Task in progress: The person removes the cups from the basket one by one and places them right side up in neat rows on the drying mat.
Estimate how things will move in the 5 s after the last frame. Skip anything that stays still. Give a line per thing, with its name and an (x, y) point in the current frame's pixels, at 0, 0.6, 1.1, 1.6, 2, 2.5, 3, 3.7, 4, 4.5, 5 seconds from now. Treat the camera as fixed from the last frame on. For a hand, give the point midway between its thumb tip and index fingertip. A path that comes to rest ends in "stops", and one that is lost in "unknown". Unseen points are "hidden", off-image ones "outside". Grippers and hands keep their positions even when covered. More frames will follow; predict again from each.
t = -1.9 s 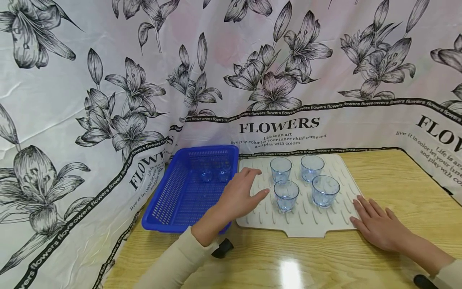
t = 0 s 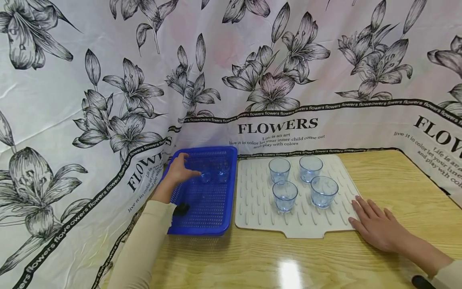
clear blue glass cup: (204, 171) (204, 171) (204, 172) (202, 171) (198, 172) (198, 168) (201, 168) (211, 164) (214, 163) (220, 163) (235, 164)
left hand: (199, 163) (201, 162) (206, 166) (204, 167) (199, 165) (199, 162) (203, 160) (216, 157) (220, 157) (224, 156) (240, 159)

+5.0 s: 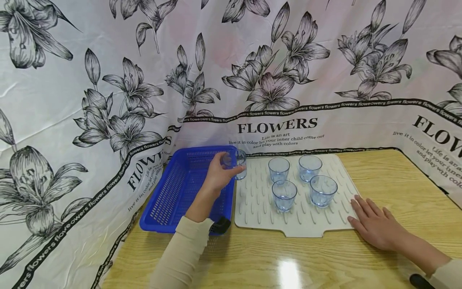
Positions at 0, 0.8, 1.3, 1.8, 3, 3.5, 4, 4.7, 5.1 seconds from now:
clear blue glass cup: (235, 164) (256, 169) (261, 169) (257, 171) (252, 173) stops
left hand: (239, 159) (260, 165) (265, 166) (260, 168) (256, 170) (254, 169) (255, 170) (259, 168) (260, 169)

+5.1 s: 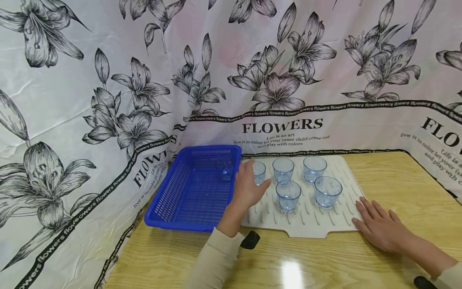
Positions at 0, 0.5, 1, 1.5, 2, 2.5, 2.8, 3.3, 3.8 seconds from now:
left hand: (264, 169) (258, 170) (247, 167) (233, 160) (226, 158) (225, 162) (226, 165) (228, 166) (227, 163)

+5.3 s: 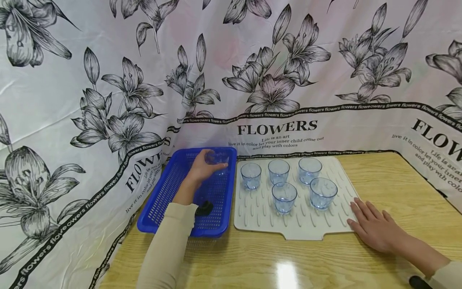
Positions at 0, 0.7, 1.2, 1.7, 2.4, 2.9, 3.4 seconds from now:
clear blue glass cup: (217, 161) (223, 160) (230, 163) (240, 168) (255, 180) (258, 189) (254, 195)
left hand: (224, 157) (229, 157) (236, 160) (246, 166) (259, 177) (262, 186) (257, 192)

